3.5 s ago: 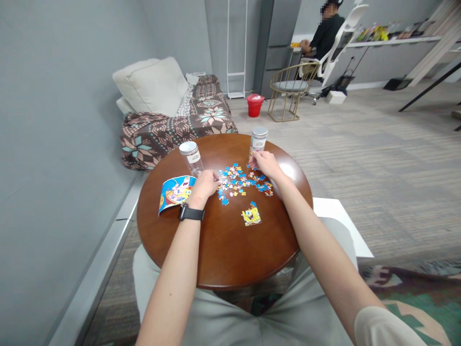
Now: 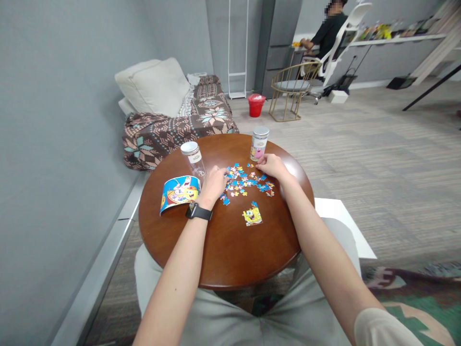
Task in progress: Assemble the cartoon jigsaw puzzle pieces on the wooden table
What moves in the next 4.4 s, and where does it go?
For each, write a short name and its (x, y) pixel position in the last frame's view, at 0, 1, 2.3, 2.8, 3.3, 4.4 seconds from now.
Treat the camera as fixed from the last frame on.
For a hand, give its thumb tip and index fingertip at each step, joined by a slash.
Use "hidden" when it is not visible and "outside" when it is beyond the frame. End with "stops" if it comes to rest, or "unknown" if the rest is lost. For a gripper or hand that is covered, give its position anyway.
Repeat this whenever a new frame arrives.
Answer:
left hand: (228, 178)/(230, 175) (227, 178)/(227, 176) (233, 183)/(226, 182) (224, 179)/(222, 180) (227, 182)/(226, 181) (232, 195)/(231, 193)
right hand: (257, 167)/(258, 166) (264, 160)/(261, 162) stops

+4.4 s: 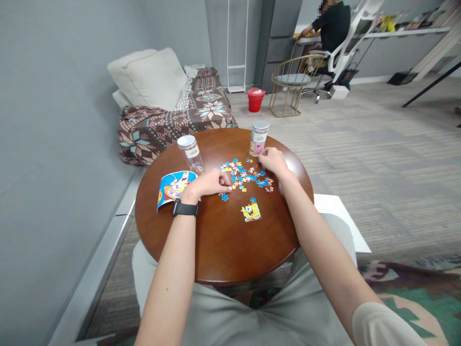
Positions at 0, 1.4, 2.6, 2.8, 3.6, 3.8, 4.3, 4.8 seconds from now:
left hand: (230, 191)/(230, 189) (242, 180)/(235, 176) (243, 190)/(234, 181) (243, 192)/(235, 185) (239, 185)/(232, 176) (238, 182)/(232, 174) (242, 179)/(233, 170) (236, 184)/(235, 177)
right hand: (262, 157)/(259, 159) (237, 177)/(238, 175) (241, 184)/(238, 184) (242, 186)/(238, 186) (243, 188)/(240, 183) (243, 190)/(241, 183) (242, 189)/(244, 178) (241, 180)/(241, 174)

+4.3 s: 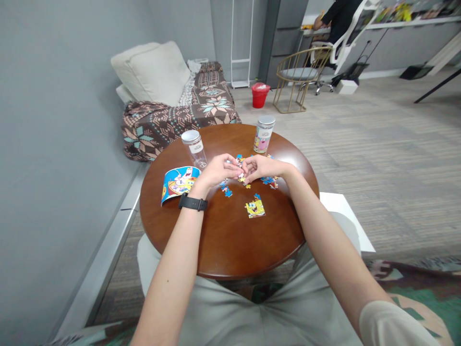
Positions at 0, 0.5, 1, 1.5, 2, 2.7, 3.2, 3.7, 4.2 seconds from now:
left hand: (246, 175)/(237, 166) (240, 180)/(239, 173) (240, 183)/(238, 178) (240, 175)/(242, 175) (241, 176)/(242, 179) (215, 172)/(217, 171) (227, 174)/(228, 172) (220, 172)/(220, 169) (219, 174)/(218, 168)
right hand: (246, 185)/(248, 174) (245, 176)/(245, 170) (256, 160)/(251, 160) (263, 156)/(259, 160) (264, 152)/(259, 157) unknown

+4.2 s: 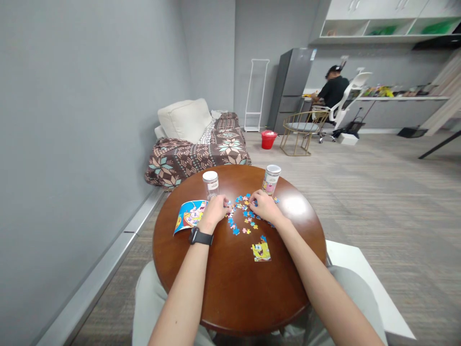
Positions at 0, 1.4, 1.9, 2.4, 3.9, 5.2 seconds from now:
left hand: (229, 210)/(229, 204) (236, 210)/(235, 206) (239, 209)/(238, 209) (231, 205)/(231, 205) (234, 203)/(234, 204) (234, 203)/(234, 205)
right hand: (251, 203)/(251, 203) (255, 195)/(254, 201) (277, 190)/(273, 197) unknown

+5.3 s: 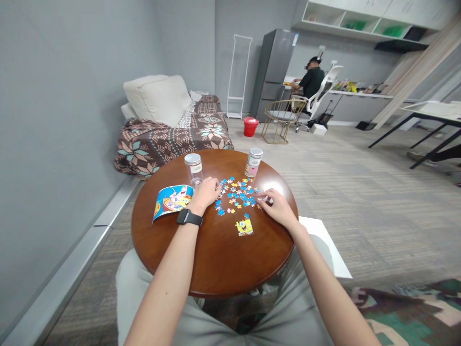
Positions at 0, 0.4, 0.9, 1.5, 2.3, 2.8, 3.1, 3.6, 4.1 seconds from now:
red-brown jigsaw piece: (259, 205) (260, 208) (259, 211) (244, 195) (244, 211) (244, 215) stops
left hand: (218, 186)/(218, 189) (218, 187)/(218, 189) (219, 186)/(220, 188) (243, 196)/(243, 199) (243, 212)/(245, 212) (245, 214)/(244, 215) (243, 216)/(242, 216) stops
right hand: (259, 201)/(257, 199) (261, 209)/(261, 208) (260, 212)/(259, 210) (244, 196)/(245, 197) (255, 194)/(251, 197) (254, 195)/(251, 198) (253, 195)/(251, 198) (252, 198)/(249, 200) (251, 209)/(246, 213)

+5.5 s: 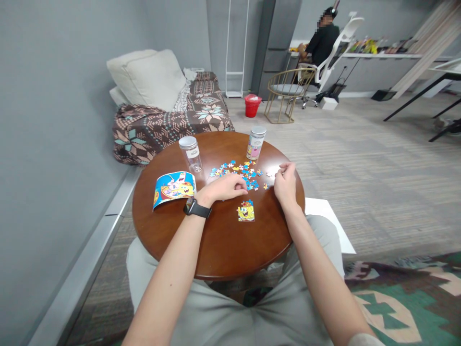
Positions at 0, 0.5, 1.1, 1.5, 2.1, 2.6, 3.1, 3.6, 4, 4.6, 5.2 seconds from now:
left hand: (247, 195)/(244, 197) (246, 204)/(241, 204) (220, 170)/(218, 174) (217, 172)/(214, 177) (218, 176)/(222, 176) (216, 176)/(221, 176) (218, 175)/(221, 173) (218, 177)/(220, 175) (217, 181)/(218, 179) (219, 185)/(217, 181) (220, 185)/(217, 181)
right hand: (279, 176)/(278, 168) (279, 177)/(281, 168) (273, 181)/(272, 171) (269, 177)/(269, 172) (265, 181)/(262, 176) (265, 182)/(262, 177) (262, 183)/(257, 180) (258, 184)/(253, 183) (261, 183)/(257, 182) (242, 165)/(242, 170) (226, 177)/(221, 172)

